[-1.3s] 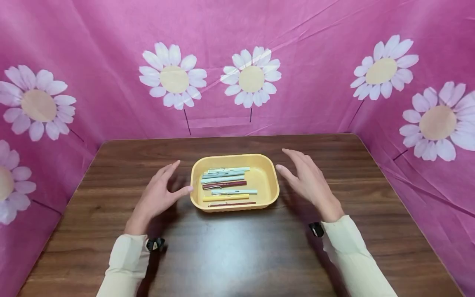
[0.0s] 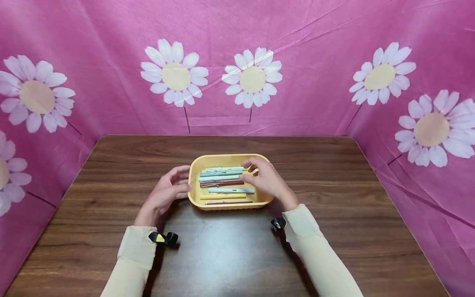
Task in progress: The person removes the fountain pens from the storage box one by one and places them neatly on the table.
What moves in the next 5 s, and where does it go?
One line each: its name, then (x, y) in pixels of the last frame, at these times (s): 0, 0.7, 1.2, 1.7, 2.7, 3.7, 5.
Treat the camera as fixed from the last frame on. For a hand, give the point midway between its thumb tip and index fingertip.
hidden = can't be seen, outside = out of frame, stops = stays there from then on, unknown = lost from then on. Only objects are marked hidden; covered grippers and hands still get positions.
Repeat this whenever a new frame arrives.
dark red fountain pen: (222, 183) (222, 183) (224, 184) (222, 182) (223, 181) (239, 164) (268, 160)
right hand: (245, 173) (240, 183) (241, 185) (239, 183) (241, 180) (261, 165) (289, 162)

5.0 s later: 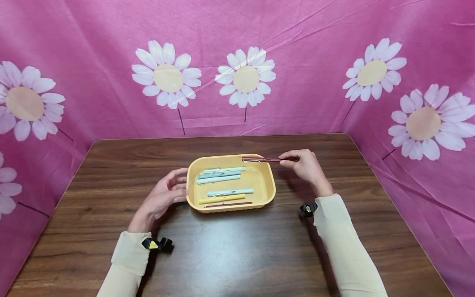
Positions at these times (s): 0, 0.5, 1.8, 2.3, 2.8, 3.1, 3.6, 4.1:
dark red fountain pen: (263, 160) (268, 157) (285, 158) stops
right hand: (285, 161) (291, 160) (308, 158) (308, 162) (307, 161) (309, 158) (306, 151) (285, 149)

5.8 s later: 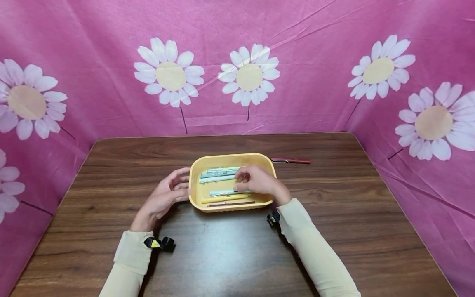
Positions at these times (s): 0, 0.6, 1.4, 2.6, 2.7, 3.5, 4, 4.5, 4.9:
pale blue fountain pen: (232, 192) (233, 192) (231, 186) (241, 169) (243, 169) (250, 164) (255, 165) (261, 164) (265, 164)
right hand: (239, 186) (240, 194) (238, 187) (248, 172) (249, 171) (258, 167) (263, 166) (270, 166) (274, 166)

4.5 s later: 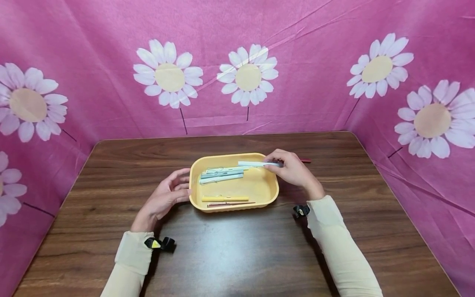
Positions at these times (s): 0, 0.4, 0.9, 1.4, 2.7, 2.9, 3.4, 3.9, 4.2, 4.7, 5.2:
pale blue fountain pen: (260, 164) (264, 164) (270, 163) (274, 162) (281, 163) (282, 163) (285, 162) (289, 161) (291, 161) (293, 162) (292, 165)
right hand: (269, 166) (273, 166) (279, 165) (283, 165) (290, 164) (290, 164) (295, 163) (300, 162) (302, 162) stops

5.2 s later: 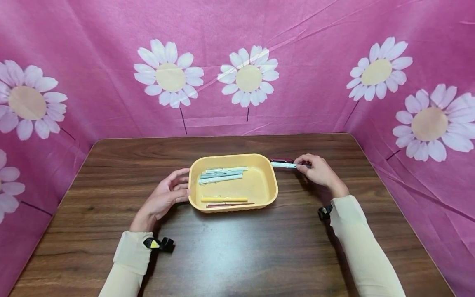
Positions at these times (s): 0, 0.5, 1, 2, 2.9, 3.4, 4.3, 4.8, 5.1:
pale blue fountain pen: (292, 166) (291, 166) (291, 165) (291, 166) (305, 169) stops
right hand: (303, 166) (302, 166) (301, 165) (302, 165) (299, 158) (292, 158) (281, 160) (274, 163) (266, 167)

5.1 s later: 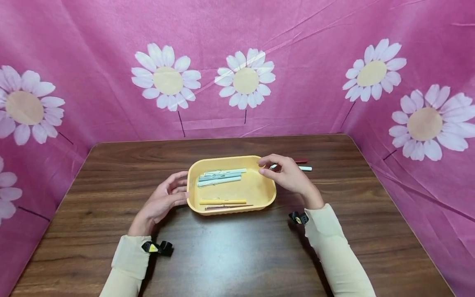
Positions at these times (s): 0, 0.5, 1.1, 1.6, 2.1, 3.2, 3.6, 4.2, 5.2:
yellow fountain pen: (223, 201) (223, 201) (223, 201) (223, 201) (223, 201) (224, 202) (225, 201) (226, 193) (234, 182)
right hand: (264, 169) (254, 173) (244, 179) (236, 188) (230, 194) (231, 206) (231, 205) (233, 196) (243, 186)

